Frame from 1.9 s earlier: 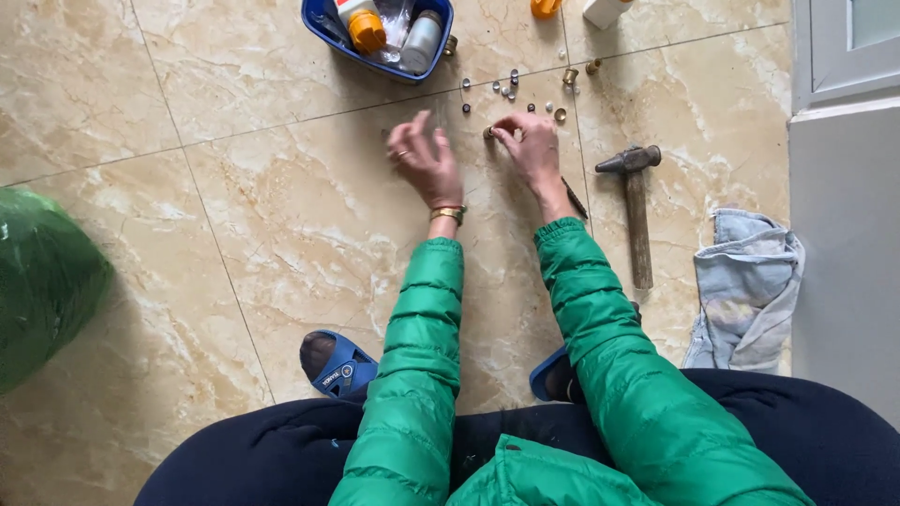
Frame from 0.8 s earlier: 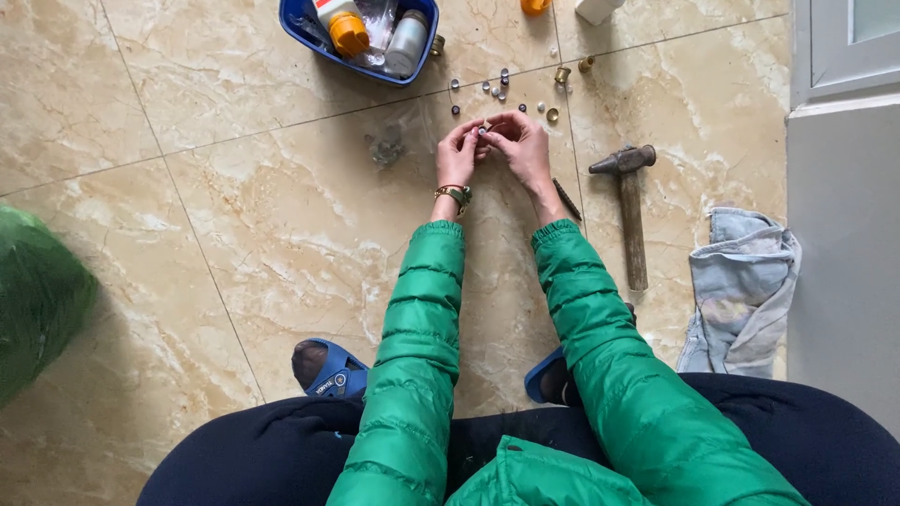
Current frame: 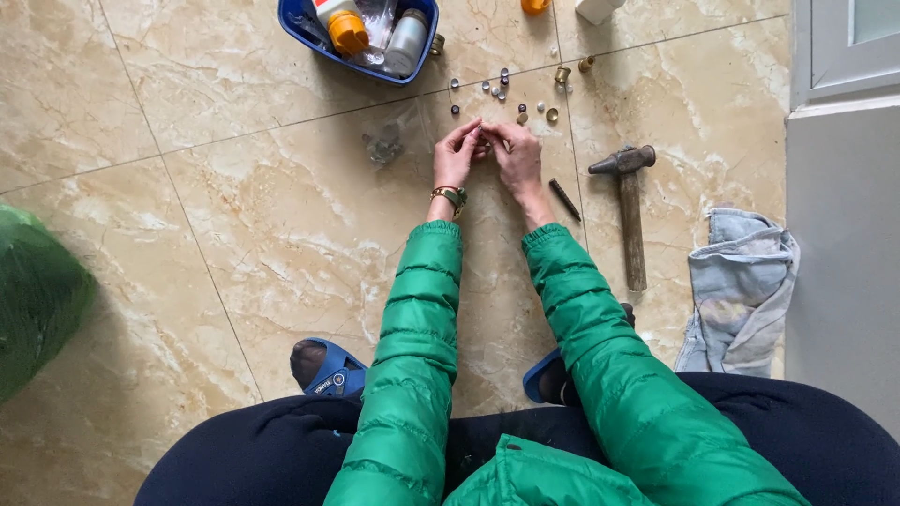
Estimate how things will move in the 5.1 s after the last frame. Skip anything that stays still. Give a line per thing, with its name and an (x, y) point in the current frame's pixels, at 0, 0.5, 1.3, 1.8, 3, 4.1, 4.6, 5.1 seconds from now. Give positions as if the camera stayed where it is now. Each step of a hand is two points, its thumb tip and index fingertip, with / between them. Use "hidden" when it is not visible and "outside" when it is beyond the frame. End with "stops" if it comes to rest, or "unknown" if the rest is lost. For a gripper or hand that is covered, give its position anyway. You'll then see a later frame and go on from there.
small brass plunger: (522, 118) (522, 118) hidden hidden hidden hidden (515, 121) (467, 132)
right hand: (486, 131)/(479, 125) (479, 132)/(479, 122) (480, 126)/(483, 119) (479, 133)/(480, 126) (479, 136)/(477, 126) (495, 124)/(491, 111) (511, 129)/(511, 116) (471, 142)/(472, 135)

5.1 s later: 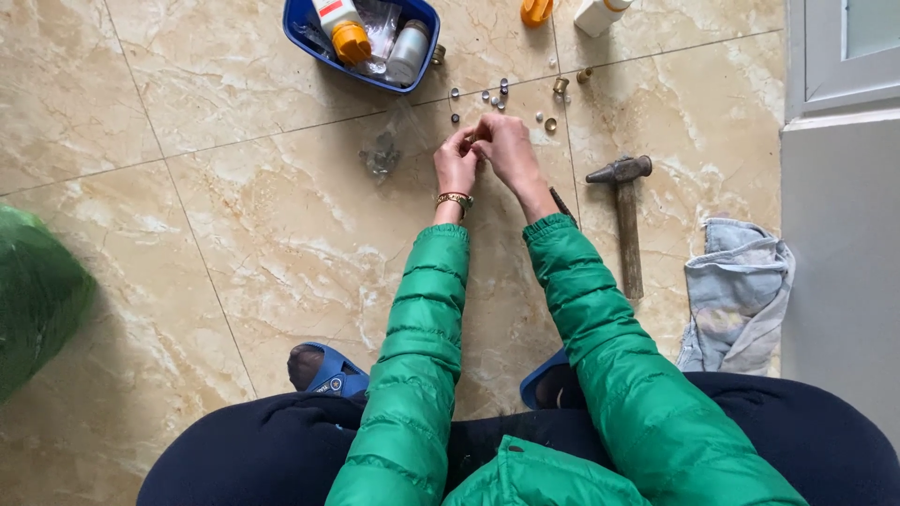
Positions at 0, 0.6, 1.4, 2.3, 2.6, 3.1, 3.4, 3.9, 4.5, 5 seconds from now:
hammer with wooden handle: (626, 214) (626, 214) (626, 214) (628, 206) (624, 180) (488, 155) (504, 145) (483, 155) (608, 179) (608, 179)
right hand: (475, 148)/(477, 141) (473, 135)/(471, 129) (477, 130)/(479, 128) (595, 175)/(639, 170) (615, 165)/(632, 162) (475, 157)/(488, 147) (482, 139)/(493, 141) (468, 159)/(482, 147) (600, 156)/(631, 149) (467, 146)/(469, 135)

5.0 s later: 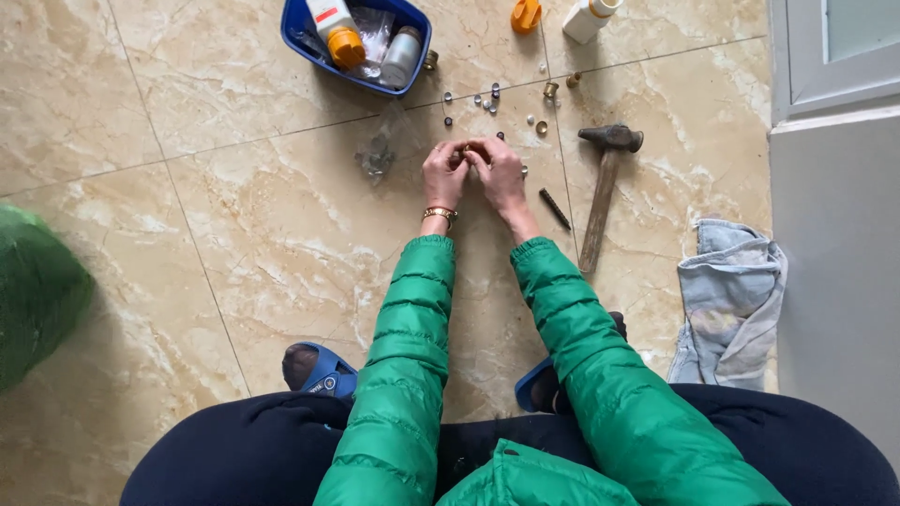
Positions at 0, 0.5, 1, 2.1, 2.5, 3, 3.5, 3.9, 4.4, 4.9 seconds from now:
thin dark metal rod: (555, 209) (555, 209) (555, 209) (478, 148) (483, 151) (480, 189) (470, 219) stops
small brass plunger: (463, 149) (511, 134) hidden hidden hidden (514, 142) stops
left hand: (471, 156)/(470, 144) (472, 154)/(466, 136) (455, 140)/(464, 143) (457, 138)/(462, 138) (455, 132)/(454, 131) (463, 147)/(452, 130) (461, 159)/(463, 139) stops
right hand: (463, 152)/(466, 141) (494, 131)/(505, 126) (512, 129)/(512, 118) (479, 149)/(476, 141) (500, 141)/(502, 156) (488, 185)/(493, 186) (470, 148)/(466, 140) (470, 151)/(469, 145) (471, 151)/(470, 148) (499, 141)/(497, 139)

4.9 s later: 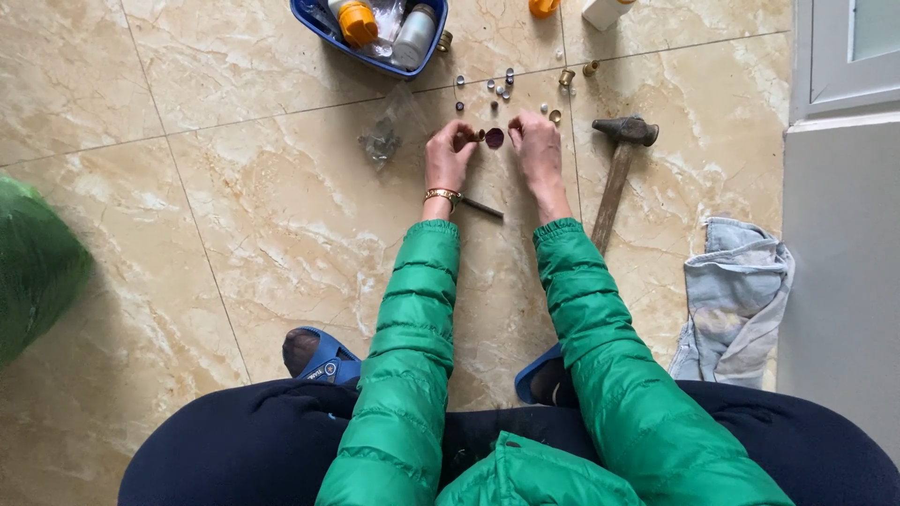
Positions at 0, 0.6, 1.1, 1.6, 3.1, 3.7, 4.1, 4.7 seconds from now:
left hand: (475, 146)/(475, 132) (485, 145)/(486, 129) (489, 139)/(490, 122) (462, 129)/(467, 119) (471, 135)/(467, 124) stops
right hand: (510, 130)/(508, 128) (538, 117)/(538, 112) (510, 124)/(518, 122) (482, 131)/(489, 125) (486, 124)/(491, 118) (484, 133)/(487, 120) (539, 120)/(536, 114) (525, 126)/(528, 119)

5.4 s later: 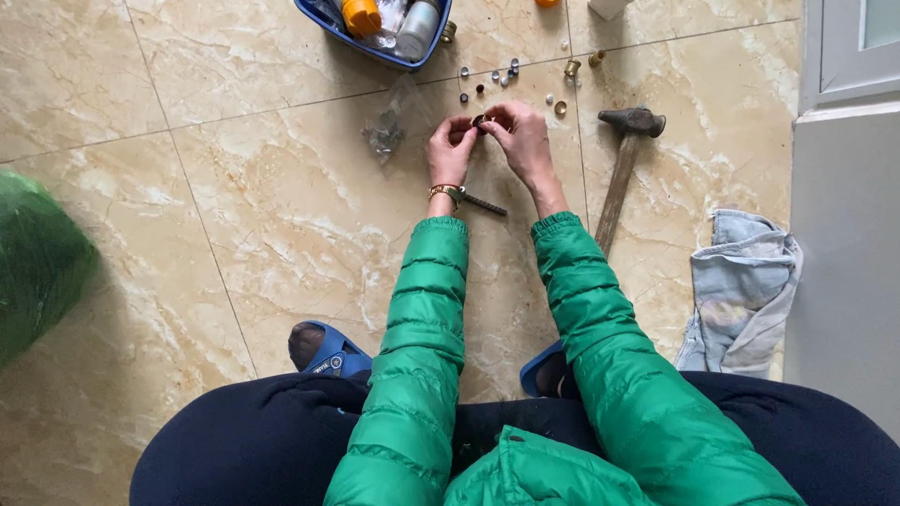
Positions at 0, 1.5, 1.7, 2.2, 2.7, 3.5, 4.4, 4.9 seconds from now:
small brass plunger: (482, 121) (491, 104) (504, 105) stops
left hand: (476, 131)/(470, 119) (477, 137)/(476, 118) (478, 137)/(478, 116) (481, 135)/(478, 116) (477, 138)/(484, 119) (486, 129)/(479, 114) (466, 144)/(463, 132) (464, 148)/(464, 137)
right hand: (481, 126)/(482, 116) (489, 102)/(492, 98) (500, 107)/(508, 102) (520, 113)/(525, 111) (479, 118)/(483, 115) (535, 81)/(531, 71) (578, 84)/(578, 82) (575, 81)/(574, 81)

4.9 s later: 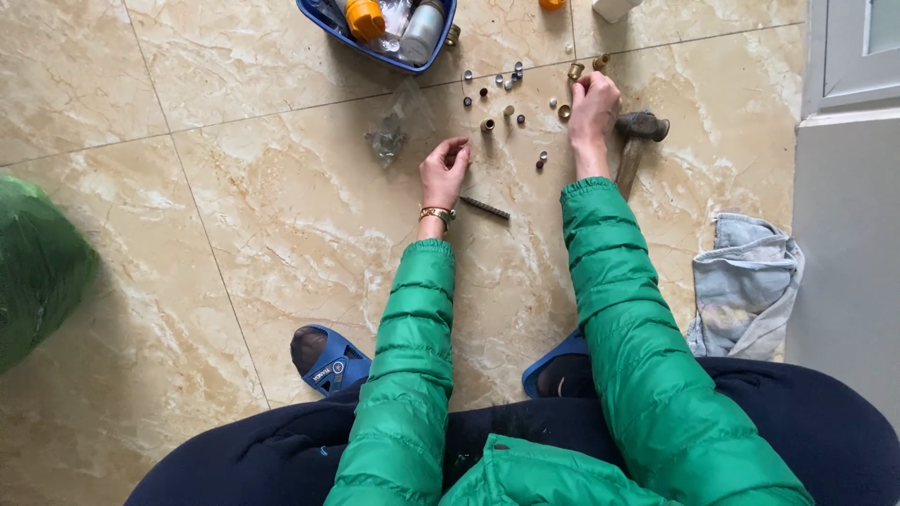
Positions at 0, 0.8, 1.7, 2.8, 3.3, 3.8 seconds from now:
left hand: (466, 152)/(466, 141) (469, 142)/(468, 121) (486, 121)/(492, 110) (495, 119)/(493, 112) (492, 120)/(491, 114) (489, 124)/(489, 116)
right hand: (578, 84)/(577, 85) (508, 104)/(503, 103) (496, 128)/(495, 121) (584, 99)/(581, 97) (586, 40)/(588, 37) (569, 32)/(566, 37)

